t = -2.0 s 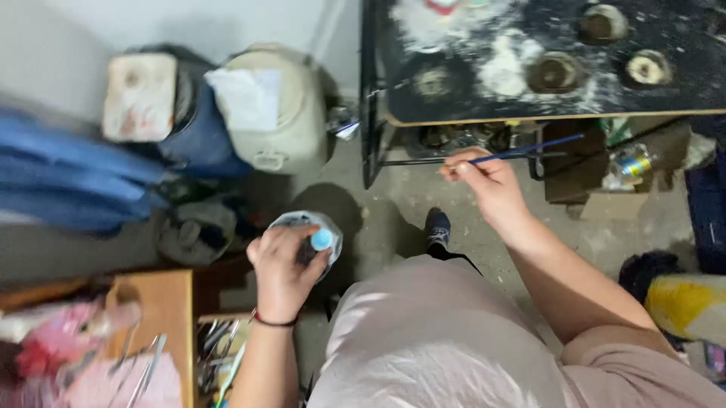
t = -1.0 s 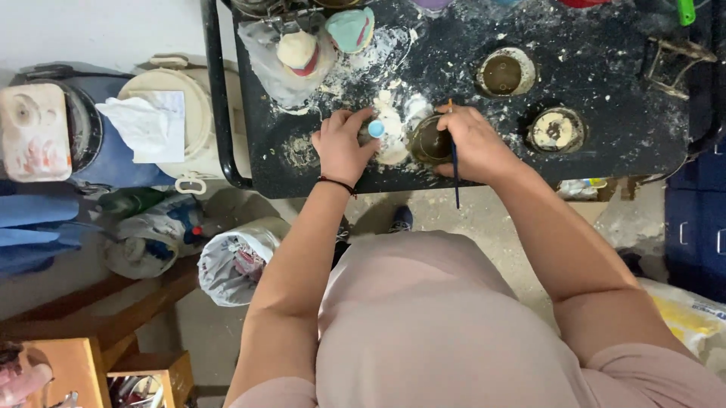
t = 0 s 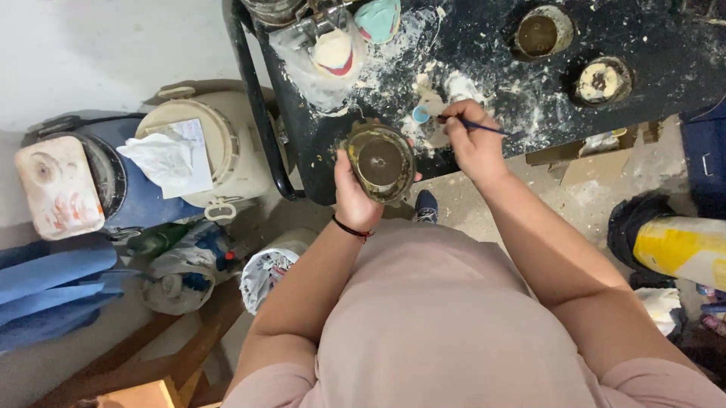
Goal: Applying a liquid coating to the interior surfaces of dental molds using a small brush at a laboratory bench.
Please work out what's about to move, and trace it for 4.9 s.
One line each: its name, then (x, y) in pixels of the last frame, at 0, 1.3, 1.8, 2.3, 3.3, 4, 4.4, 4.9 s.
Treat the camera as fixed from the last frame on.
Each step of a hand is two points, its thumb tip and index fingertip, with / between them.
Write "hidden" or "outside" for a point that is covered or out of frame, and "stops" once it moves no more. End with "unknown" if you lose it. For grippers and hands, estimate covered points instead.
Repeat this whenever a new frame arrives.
small blue-handled paintbrush: (467, 124) (471, 155) (466, 200) (470, 210) (469, 154) (464, 184) (481, 168) (479, 183)
brass dental flask with clean interior: (381, 162) (393, 166) (408, 170) (407, 165) (397, 160) (412, 167) stops
left hand: (340, 147)/(374, 123) (355, 144)/(399, 131) (375, 149)/(406, 139) (372, 140)/(408, 134) (361, 145)/(388, 134) (392, 149)/(418, 136) (402, 147)/(413, 121) (384, 146)/(418, 127)
right hand: (450, 116)/(443, 112) (433, 156)/(429, 160) (435, 199)/(436, 211) (441, 198)/(437, 204) (442, 147)/(432, 145) (438, 171)/(429, 172) (456, 176)/(449, 177) (454, 178)/(445, 177)

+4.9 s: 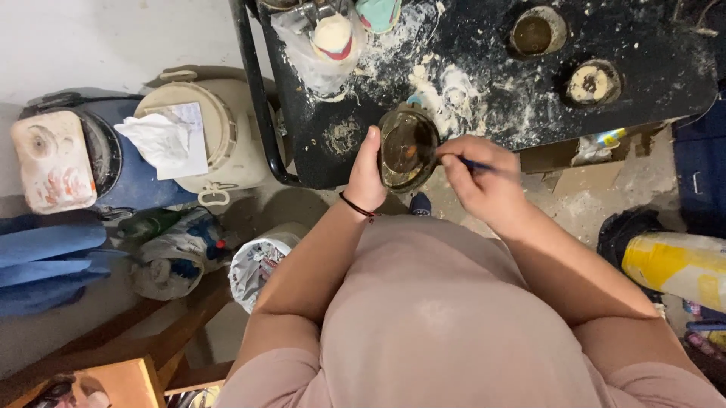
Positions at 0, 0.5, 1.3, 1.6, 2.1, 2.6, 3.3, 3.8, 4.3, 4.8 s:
small blue-handled paintbrush: (465, 162) (454, 193) (486, 164) (482, 171) (488, 153) (466, 190) (455, 121) (465, 116) (449, 153) (452, 146)
brass dental flask with clean interior: (407, 148) (413, 150) (417, 149) (419, 150) (419, 150) (417, 145) (363, 134) (372, 133) (380, 131) (385, 131)
left hand: (376, 126)/(411, 111) (382, 123)/(421, 119) (398, 122)/(423, 120) (400, 121)/(422, 120) (400, 120)/(420, 119) (404, 116)/(423, 110) (352, 128)/(362, 110) (371, 152)/(348, 108) (393, 161)/(362, 93) (403, 158)/(376, 92)
right hand: (441, 156)/(433, 156) (417, 188)/(419, 192) (461, 157)/(457, 157) (457, 169)/(453, 169) (460, 142)/(450, 140) (442, 182)/(438, 185) (441, 114)/(433, 109) (441, 108)/(434, 103) (425, 152)/(427, 158) (432, 144)/(429, 150)

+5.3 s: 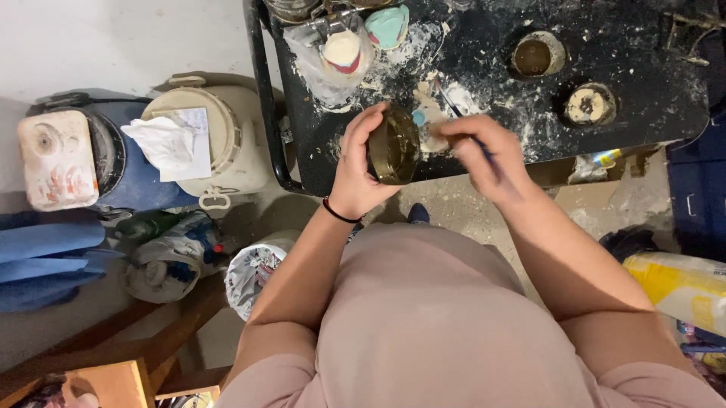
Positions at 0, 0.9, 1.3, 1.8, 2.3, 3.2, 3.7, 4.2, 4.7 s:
small blue-handled paintbrush: (474, 138) (475, 123) (452, 119) (449, 128) (457, 143) (462, 162) (469, 165) (448, 160) (458, 149)
brass dental flask with clean interior: (394, 144) (374, 142) (384, 141) (392, 146) (400, 150) (401, 144) (400, 144) (411, 155) (422, 150)
left hand: (413, 164)/(380, 111) (354, 156)/(363, 136) (375, 156)/(374, 130) (384, 154)/(382, 124) (395, 157)/(392, 125) (403, 171)/(387, 111) (401, 176)/(382, 112) (405, 192)/(402, 143) (395, 179)/(385, 122)
right hand: (451, 138)/(434, 128) (449, 114)/(442, 106) (434, 114)/(429, 115) (431, 125)/(423, 125) (428, 148)/(431, 155) (435, 155)/(434, 159) (441, 162)/(444, 170) (403, 201)/(437, 153) (421, 194)/(446, 145)

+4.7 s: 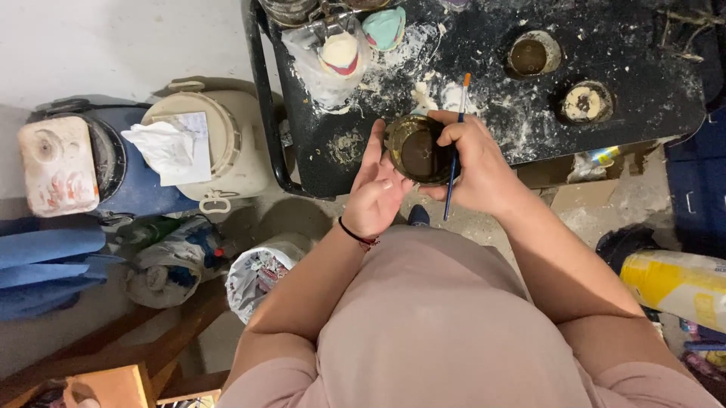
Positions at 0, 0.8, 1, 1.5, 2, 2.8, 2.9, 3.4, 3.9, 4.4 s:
small blue-handled paintbrush: (456, 147) (465, 119) (448, 121) (457, 115) (446, 146) (454, 135) (463, 144) (463, 158) (478, 158) (511, 107)
brass dental flask with clean interior: (420, 150) (362, 153) (371, 151) (380, 149) (391, 152) (391, 148) (390, 152) (398, 153) (455, 160) (500, 115)
left hand: (394, 179)/(383, 122) (328, 137)/(377, 137) (342, 142)/(361, 124) (351, 143)/(369, 127) (361, 149)/(380, 154) (374, 148)/(375, 130) (380, 145)/(377, 121) (393, 159)/(382, 112) (449, 186)/(417, 109) (463, 205)/(465, 182)
right hand: (420, 193)/(444, 144) (449, 113)/(439, 106) (432, 119)/(429, 120) (439, 109)/(433, 113) (414, 133)/(406, 137) (431, 130)/(427, 143) (437, 140)/(435, 151) (434, 145)/(427, 147) (443, 204)/(463, 140) (500, 145)/(501, 104)

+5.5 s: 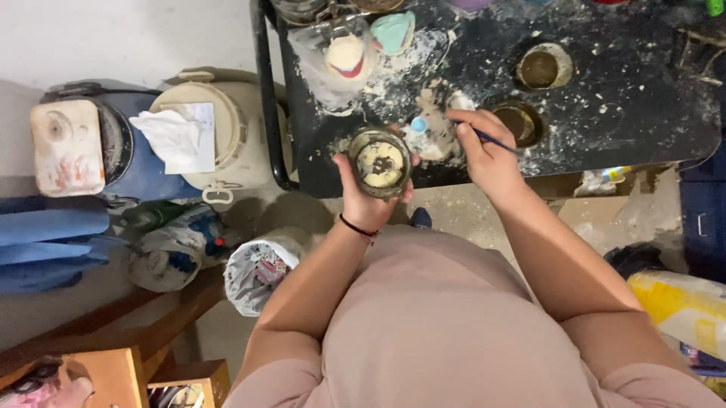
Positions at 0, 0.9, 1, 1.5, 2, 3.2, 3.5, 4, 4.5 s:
small blue-handled paintbrush: (479, 134) (445, 139) (445, 140) (479, 137) (443, 178) (441, 135) (459, 151) (438, 178) (450, 193)
brass dental flask with plaster residue: (380, 162) (378, 166) (380, 166) (385, 168) (400, 180) (381, 168) (387, 169) (397, 174) (395, 172)
left hand: (326, 152)/(400, 139) (339, 134)/(391, 142) (340, 134)/(391, 143) (343, 147)/(382, 146) (373, 152)/(406, 155) (343, 149)/(378, 150) (352, 149)/(380, 147) (377, 154)/(388, 140) (377, 151)/(388, 143)
right hand: (462, 123)/(447, 114) (436, 130)/(432, 132) (435, 132)/(433, 132) (456, 131)/(453, 132) (417, 169)/(413, 169) (430, 127)/(428, 126) (431, 144)/(423, 141) (416, 166)/(414, 174) (421, 190)/(421, 200)

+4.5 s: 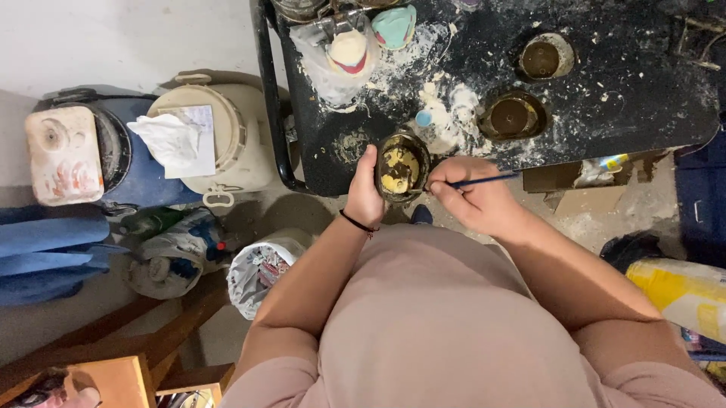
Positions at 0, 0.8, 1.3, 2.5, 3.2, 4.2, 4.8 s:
small blue-handled paintbrush: (463, 184) (464, 191) (455, 186) (454, 125) (453, 168) (468, 172) (469, 128)
brass dental flask with plaster residue: (402, 168) (405, 168) (404, 168) (392, 156) (399, 152) (406, 162) (380, 152)
left hand: (388, 145)/(395, 138) (378, 144)/(408, 145) (379, 144)/(411, 145) (374, 174)/(382, 130) (392, 180)/(387, 119) (386, 188)/(390, 149) (374, 180)/(360, 139)
right hand: (433, 182)/(433, 193) (424, 189)/(422, 196) (434, 178)/(434, 190) (440, 120)/(440, 120) (435, 167)/(434, 171) (440, 161)/(433, 158) (454, 124)/(445, 119)

